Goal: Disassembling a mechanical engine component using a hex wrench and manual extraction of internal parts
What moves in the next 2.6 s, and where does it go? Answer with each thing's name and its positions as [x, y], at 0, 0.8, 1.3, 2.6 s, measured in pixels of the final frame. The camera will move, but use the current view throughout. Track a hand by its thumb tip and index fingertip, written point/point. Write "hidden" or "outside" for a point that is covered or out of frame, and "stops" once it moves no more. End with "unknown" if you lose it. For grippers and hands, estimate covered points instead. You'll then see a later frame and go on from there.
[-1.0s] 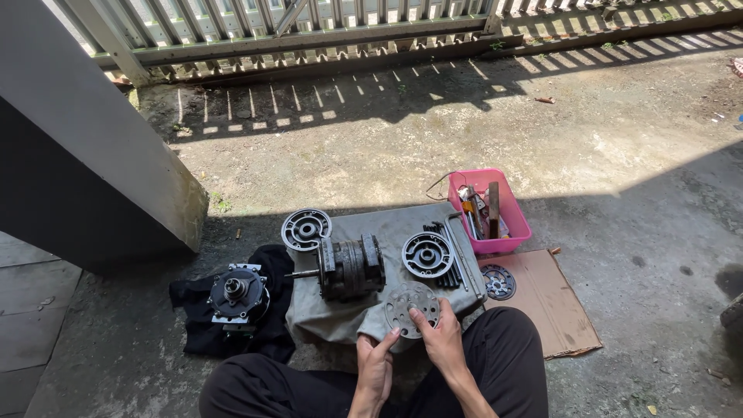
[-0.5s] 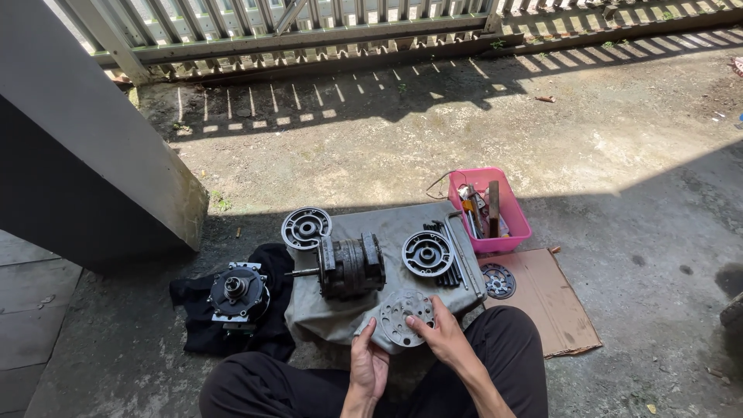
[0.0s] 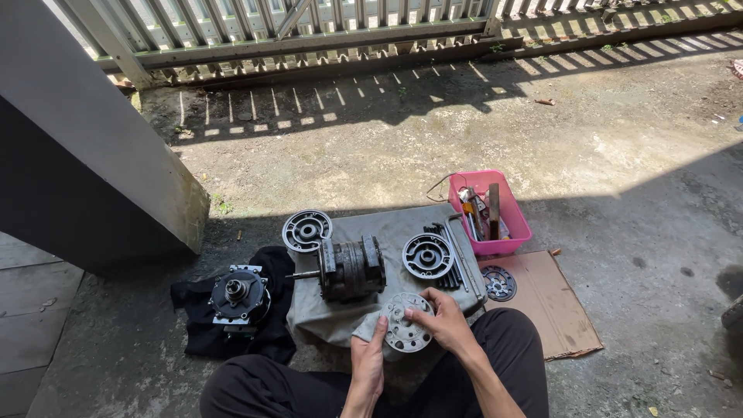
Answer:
perforated round metal plate: [407, 322] [402, 328] [496, 268] [508, 283]
left hand: [386, 319]/[394, 315] [377, 320]/[388, 314] [387, 334]/[382, 322] [370, 361]/[363, 358]
right hand: [408, 313]/[413, 308] [407, 329]/[415, 305] [513, 259]/[512, 251] [521, 288]/[525, 285]

